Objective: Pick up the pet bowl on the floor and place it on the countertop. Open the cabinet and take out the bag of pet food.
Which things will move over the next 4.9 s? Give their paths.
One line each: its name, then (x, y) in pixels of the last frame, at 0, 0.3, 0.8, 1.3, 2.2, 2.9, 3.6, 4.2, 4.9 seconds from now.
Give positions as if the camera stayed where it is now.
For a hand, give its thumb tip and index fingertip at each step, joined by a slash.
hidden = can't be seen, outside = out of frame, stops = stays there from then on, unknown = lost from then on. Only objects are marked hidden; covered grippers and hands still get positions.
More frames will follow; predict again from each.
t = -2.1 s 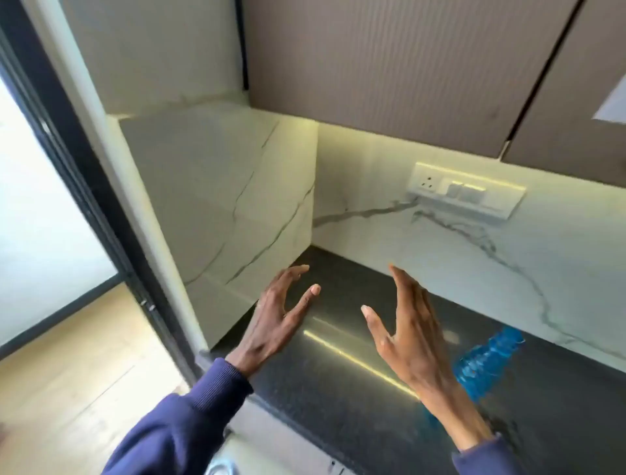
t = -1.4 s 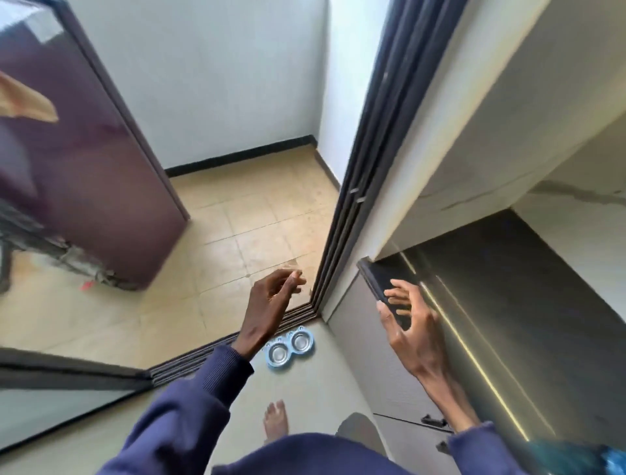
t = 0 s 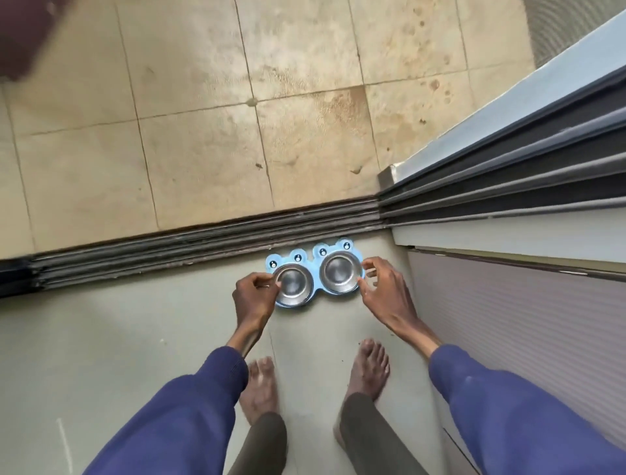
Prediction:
small steel pet bowl: (292, 284) (291, 286) (283, 293) (245, 382) hidden hidden hidden hidden hidden
small steel pet bowl: (339, 272) (339, 273) (348, 276) (418, 377) hidden hidden hidden hidden hidden
left hand: (281, 285)/(274, 280) (281, 290)/(265, 287) (269, 301)/(266, 301) (199, 412)/(191, 403) unknown
right hand: (359, 280)/(361, 268) (348, 274)/(361, 261) (369, 278)/(368, 277) (465, 397)/(467, 393) unknown

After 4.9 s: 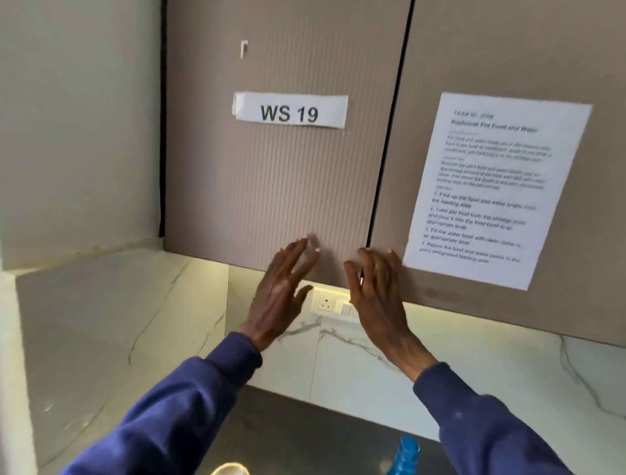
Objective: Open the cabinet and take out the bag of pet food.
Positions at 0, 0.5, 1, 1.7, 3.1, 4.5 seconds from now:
brown cabinet door with instruction sheet: (509, 166) (564, 128) outside outside outside hidden
red and black pet food bag: hidden hidden (473, 213) (498, 228) (461, 228) (285, 398)
left hand: (308, 287)/(314, 249) (289, 283)/(305, 244) (320, 274)/(330, 228) (330, 275)/(338, 229) (341, 276)/(340, 228) (275, 415)/(269, 387)
right hand: (371, 295)/(357, 264) (373, 314)/(375, 311) (498, 392)/(477, 278) (508, 221)/(548, 210) (518, 203)/(507, 214) (336, 371)/(328, 370)

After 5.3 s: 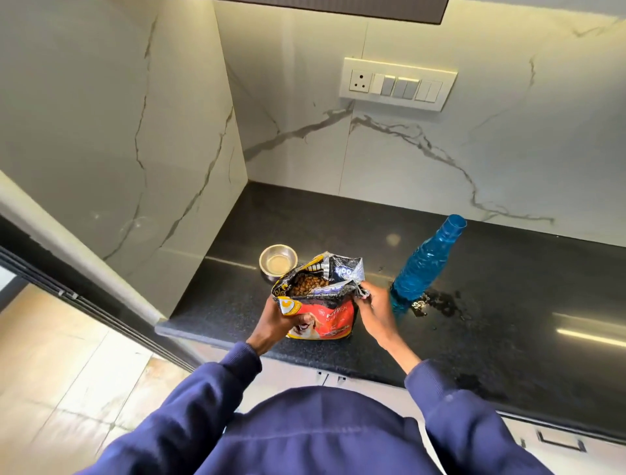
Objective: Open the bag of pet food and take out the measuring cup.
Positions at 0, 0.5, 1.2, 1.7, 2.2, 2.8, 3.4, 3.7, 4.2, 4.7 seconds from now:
left hand: (311, 322)/(301, 287) (299, 296)/(287, 269) (285, 275)/(289, 266) (291, 279)/(298, 263) (293, 275)/(299, 268) (320, 277)/(300, 266) (297, 247)/(288, 257) (303, 245)/(301, 251) (309, 248)/(302, 253) (311, 249)/(304, 257)
right hand: (355, 299)/(349, 276) (371, 297)/(363, 265) (330, 302)/(341, 315) (314, 301)/(309, 303) (344, 276)/(326, 271) (340, 256)/(339, 246) (319, 282)/(319, 281) (317, 293)/(321, 297) (298, 271)/(314, 284) (338, 295)/(321, 289)

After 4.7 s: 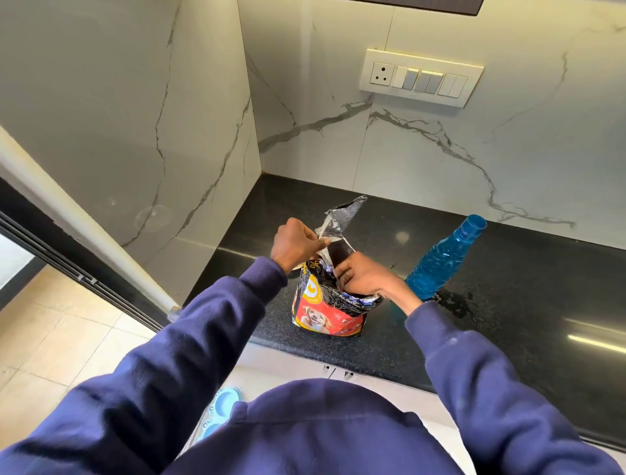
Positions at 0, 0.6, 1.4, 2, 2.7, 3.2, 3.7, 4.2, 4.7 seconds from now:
left hand: (326, 243)/(319, 250) (306, 233)/(310, 245) (317, 258)/(313, 269) (291, 287)/(302, 282) (317, 250)/(317, 254) (310, 243)/(314, 252) (319, 271)/(334, 277) (327, 274)/(352, 270) (327, 270)/(349, 259)
right hand: (352, 290)/(335, 284) (347, 292)/(348, 285) (357, 288)/(371, 312) (368, 305)/(364, 293) (361, 294)/(363, 276) (366, 270)/(367, 282) (368, 275)/(363, 268) (373, 283)/(373, 281) (358, 273)/(368, 282)

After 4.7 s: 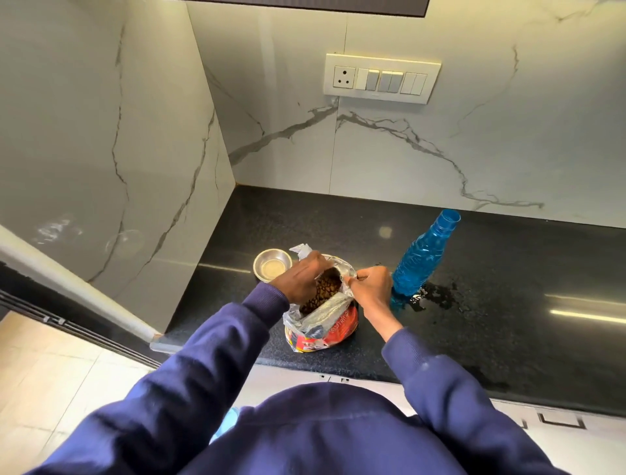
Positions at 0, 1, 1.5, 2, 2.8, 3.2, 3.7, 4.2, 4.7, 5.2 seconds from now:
red and black pet food bag: (321, 306) (329, 307) (326, 310) (336, 296) (347, 290) (347, 290) (347, 290) (347, 290) (347, 290) (340, 299)
red plastic measuring cup: hidden hidden hidden hidden outside outside outside outside (477, 68) (344, 276)
left hand: (310, 279)/(331, 265) (316, 308)/(320, 271) (307, 297)/(311, 277) (311, 295)/(326, 264) (323, 172)/(325, 158) outside outside outside (354, 150)/(337, 97) (310, 278)/(318, 256)
right hand: (342, 278)/(352, 287) (338, 283)/(363, 295) (339, 292)/(326, 282) (370, 309)/(350, 260) (387, 192)/(378, 169) outside outside outside (527, 54)/(517, 62) (360, 253)/(363, 257)

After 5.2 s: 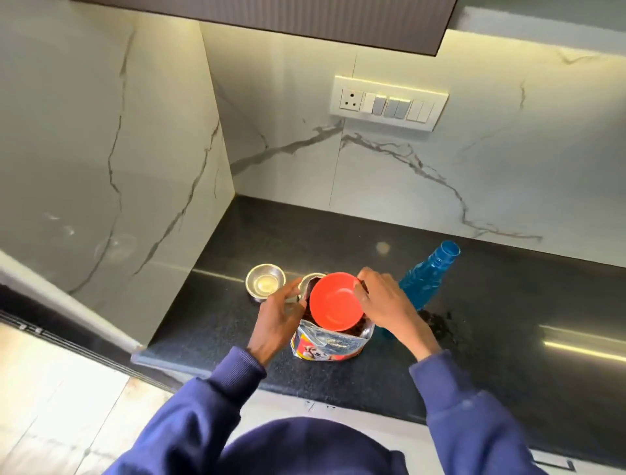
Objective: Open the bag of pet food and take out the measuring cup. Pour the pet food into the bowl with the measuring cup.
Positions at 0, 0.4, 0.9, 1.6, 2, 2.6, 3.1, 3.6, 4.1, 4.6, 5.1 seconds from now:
small steel pet bowl: (265, 282) (265, 282) (265, 282) (265, 282) (265, 282) (261, 271) (279, 283) (288, 287) (296, 286) stops
red plastic measuring cup: (337, 302) (340, 292) (334, 306) (357, 297) (360, 292) (361, 284) (317, 254) (318, 261) (322, 259) stops
left hand: (301, 304)/(311, 282) (306, 301)/(311, 291) (307, 305)/(310, 293) (277, 295)/(280, 292) (254, 297)/(239, 297) (250, 286)/(247, 280) (267, 288)/(269, 272) (281, 292)/(283, 275) stops
right hand: (355, 280)/(358, 285) (336, 303)/(339, 268) (334, 302)/(336, 285) (368, 295)/(372, 273) (380, 287)/(378, 274) (381, 283)/(379, 278) (337, 246)/(337, 232) (325, 254)/(333, 230) (327, 251)/(337, 226) (330, 252)/(339, 225) (332, 250)/(341, 219)

